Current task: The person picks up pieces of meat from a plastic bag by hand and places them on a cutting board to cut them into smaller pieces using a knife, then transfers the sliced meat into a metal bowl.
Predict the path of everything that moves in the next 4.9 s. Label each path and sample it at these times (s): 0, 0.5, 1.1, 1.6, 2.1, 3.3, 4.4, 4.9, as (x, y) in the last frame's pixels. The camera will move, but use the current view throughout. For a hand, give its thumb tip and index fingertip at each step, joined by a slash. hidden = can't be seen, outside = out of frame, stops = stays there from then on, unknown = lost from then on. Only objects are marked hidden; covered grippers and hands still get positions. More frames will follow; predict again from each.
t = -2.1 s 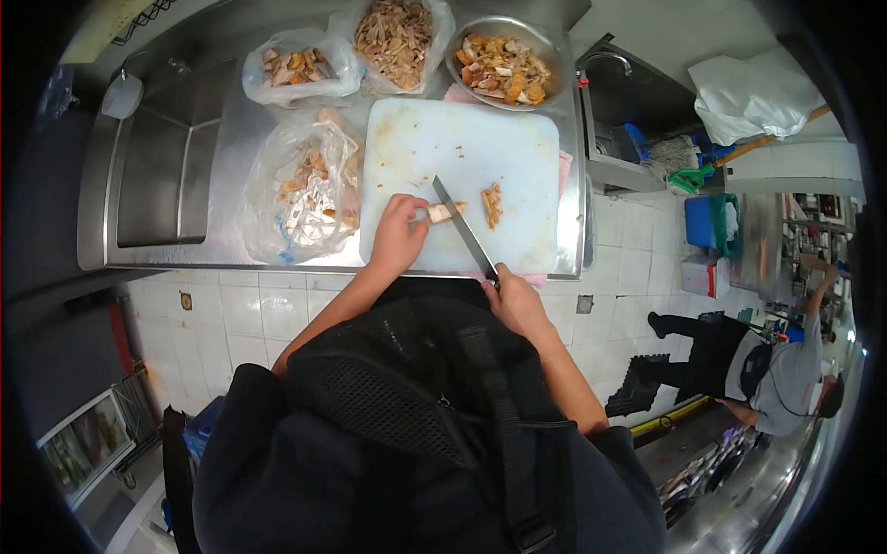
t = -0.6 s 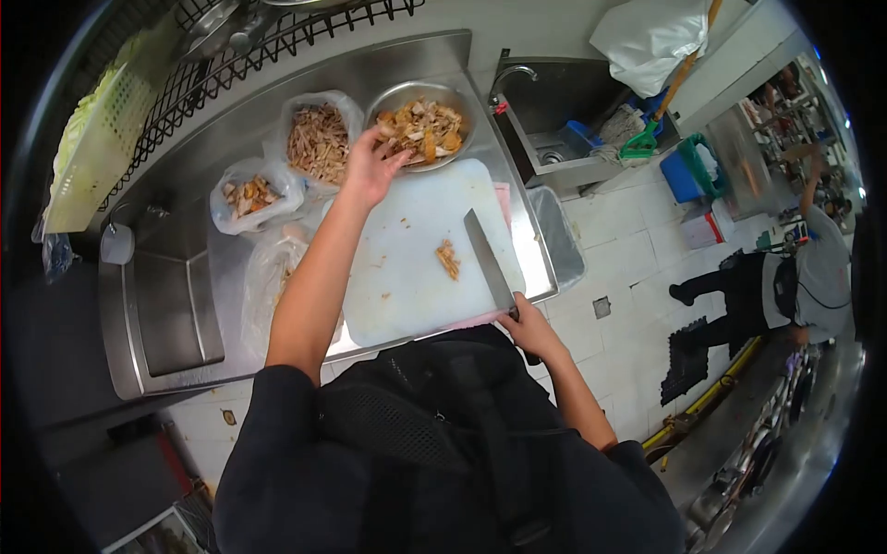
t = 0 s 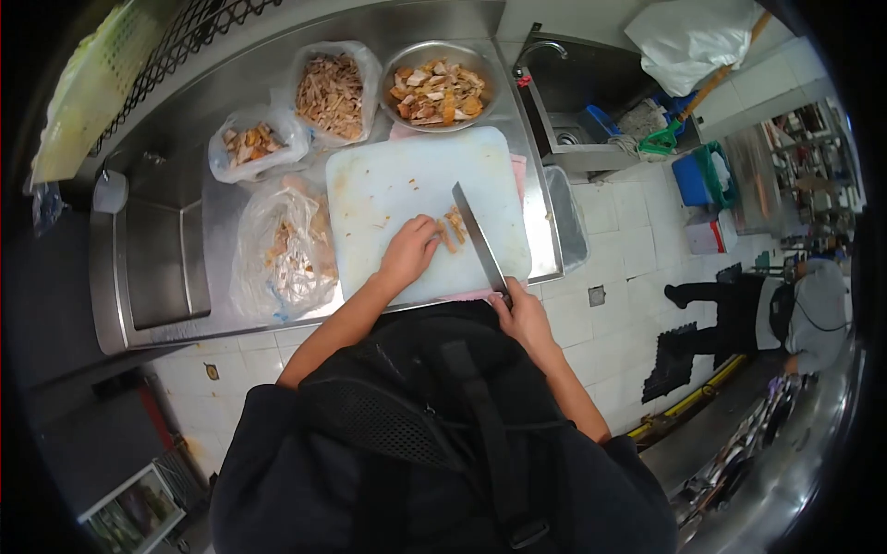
cleaver with dark handle: (481, 245) (464, 252) (458, 220) (477, 270) (386, 151) (492, 211) (495, 213) (467, 244)
long golden-skinned meat piece: hidden hidden hidden hidden hidden hidden (308, 227) (431, 240)
left hand: (435, 237)/(438, 228) (439, 236)/(441, 231) (436, 239)/(439, 224) (451, 239)/(460, 212) (329, 97)/(317, 70) (293, 180)/(290, 184) (296, 249)/(306, 238) (417, 252)/(417, 226)
right hand: (492, 294)/(504, 282) (484, 297)/(494, 289) (469, 261)/(477, 252) (487, 299)/(486, 294) (392, 186)/(403, 183) (497, 267)/(508, 247) (502, 265)/(508, 243) (481, 295)/(488, 274)

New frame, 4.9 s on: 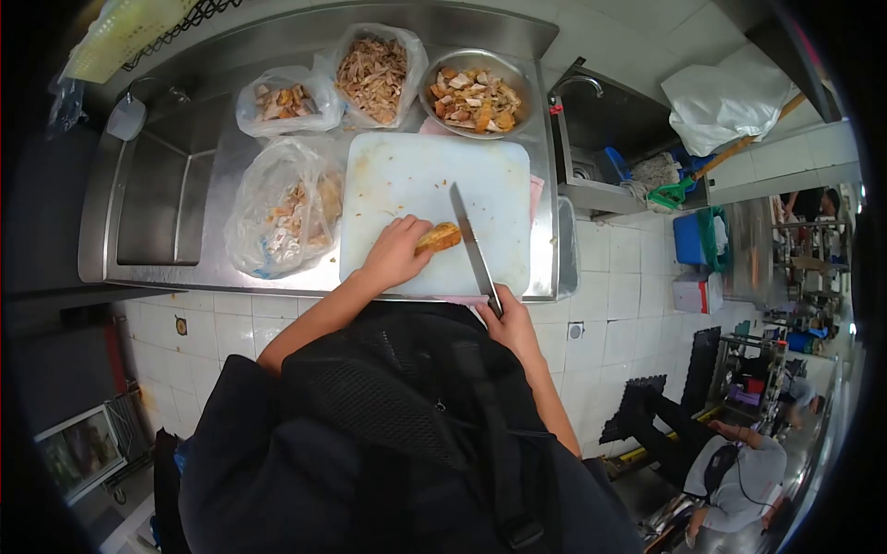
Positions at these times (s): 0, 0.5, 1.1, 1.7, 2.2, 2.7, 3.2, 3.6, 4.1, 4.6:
cleaver with dark handle: (475, 249) (465, 259) (434, 208) (418, 217) (498, 234) (500, 233) (497, 222) stops
long golden-skinned meat piece: (439, 238) (445, 238) (434, 241) (432, 248) (425, 249) (418, 250) (418, 250) (432, 246) (423, 232) hidden
small golden meat chunk: hidden hidden (445, 219) (445, 219) (437, 208) (370, 149) hidden hidden hidden hidden
left hand: (425, 246)/(430, 221) (431, 243)/(432, 231) (423, 247)/(424, 232) (419, 251)/(422, 241) (446, 240)/(454, 220) (365, 138)/(370, 125) (294, 83)/(286, 75) (420, 260)/(437, 238) (409, 223)/(418, 228) (453, 101)/(460, 102)
right hand: (479, 301)/(489, 282) (484, 313)/(495, 298) (457, 258)/(468, 246) (438, 264)/(449, 254) (500, 275)/(510, 270) (496, 273)/(507, 273) (493, 266)/(505, 261) (493, 265)/(506, 263) (493, 265)/(507, 258) (497, 263)/(509, 251)

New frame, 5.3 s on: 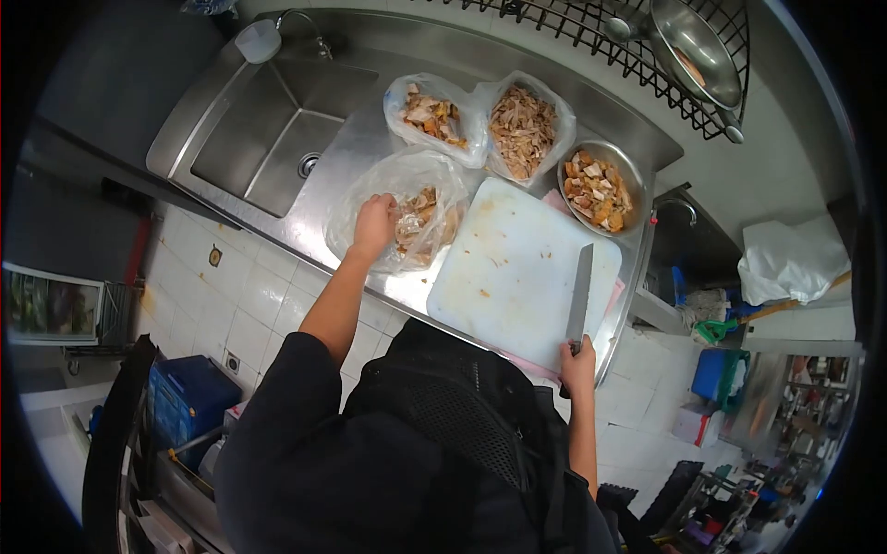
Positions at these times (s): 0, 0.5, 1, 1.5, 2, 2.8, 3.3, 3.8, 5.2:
cleaver with dark handle: (579, 302) (580, 300) (578, 299) (551, 329) (529, 338) (583, 326) (586, 319) stops
small browned meat piece: hidden hidden (562, 159) (523, 317) (527, 311) (524, 317) hidden hidden hidden
left hand: (395, 212)/(394, 201) (405, 209)/(401, 207) (567, 169)/(568, 155) (522, 323)/(526, 315) (516, 305)/(521, 303) (510, 317)/(521, 317) (547, 125)/(538, 119) (419, 249)/(414, 234) (502, 288)/(504, 267)
right hand: (563, 343)/(571, 341) (563, 341)/(575, 337) (561, 342)/(573, 339) (536, 374)/(548, 374) (529, 386)/(540, 382) (563, 363)/(572, 367) (564, 359)/(574, 359) stops

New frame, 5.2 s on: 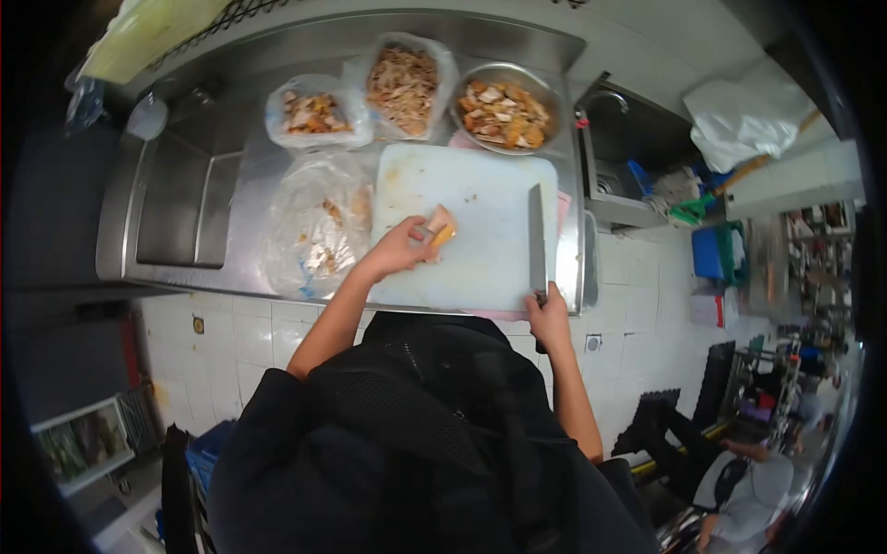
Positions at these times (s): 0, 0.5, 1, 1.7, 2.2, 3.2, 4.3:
cleaver with dark handle: (536, 247) (537, 248) (537, 254) (516, 266) (516, 263) (546, 244) (538, 249)
meat piece with brown skin edge: (441, 230) (446, 243) (458, 240) (457, 231) (458, 230) hidden (452, 243)
left hand: (432, 249)/(430, 227) (447, 220)/(436, 210) (491, 281)/(499, 260) (471, 260)/(474, 246) (464, 255)/(469, 240) (504, 248)/(507, 239) (442, 238)/(449, 215)
right hand: (529, 296)/(542, 286) (529, 294)/(542, 288) (527, 300)/(539, 297) (519, 316)/(531, 315) (515, 311)/(529, 308) (534, 293)/(548, 292) (533, 301)/(546, 290)

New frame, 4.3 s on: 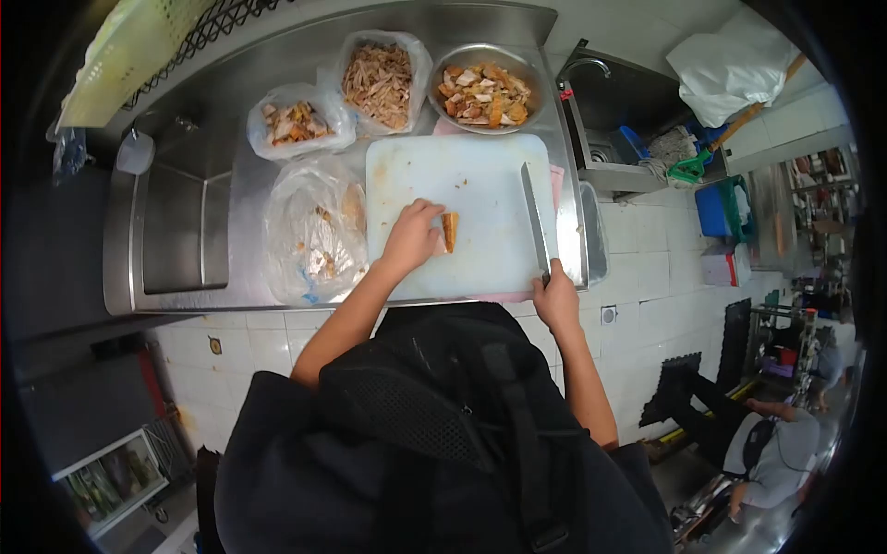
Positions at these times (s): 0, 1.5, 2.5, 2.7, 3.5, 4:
cleaver with dark handle: (536, 226) (500, 263) (488, 251) (479, 238) (520, 233) (519, 231)
meat piece with brown skin edge: (448, 231) (476, 249) (477, 251) (472, 246) (478, 262) (462, 198)
left hand: (437, 227)/(441, 204) (465, 239)/(468, 227) (464, 237)/(466, 232) (461, 235)/(466, 231) (462, 258)/(476, 250) (455, 209)/(451, 204)
right hand: (537, 279)/(549, 266) (517, 312)/(530, 304) (512, 301)/(520, 292) (497, 286)/(505, 279) (525, 278)/(540, 275) (524, 279)/(537, 272)

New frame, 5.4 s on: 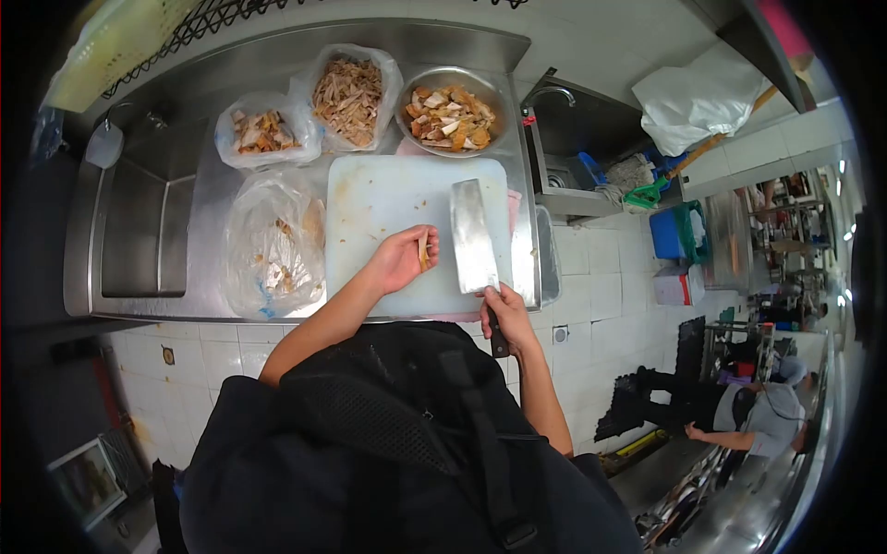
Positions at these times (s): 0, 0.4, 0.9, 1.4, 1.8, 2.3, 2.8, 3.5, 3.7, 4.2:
cleaver with dark handle: (477, 251) (484, 256) (483, 258) (459, 264) (453, 264) (471, 268) (454, 286) (482, 222) (482, 228) (496, 247)
thin golden meat strip: (423, 249) (445, 249) (448, 254) (439, 253) (435, 252) (441, 251) (426, 241) hidden hidden hidden
left hand: (417, 220)/(435, 227) (422, 244)/(416, 235) (438, 251)/(453, 226) (408, 244)/(420, 224) (412, 256)/(427, 236) (422, 258)/(432, 232) (431, 250)/(422, 224) (387, 235)/(393, 222) (393, 244)/(399, 229) (394, 260)/(399, 251)
right hand: (485, 284)/(476, 293) (481, 299)/(485, 307) (481, 306)/(493, 304) (468, 313)/(479, 307) (465, 309)/(478, 306) (475, 313)/(487, 309) (470, 317)/(470, 316) (482, 286)/(489, 261) (464, 293)/(473, 265) (392, 355)/(365, 337)

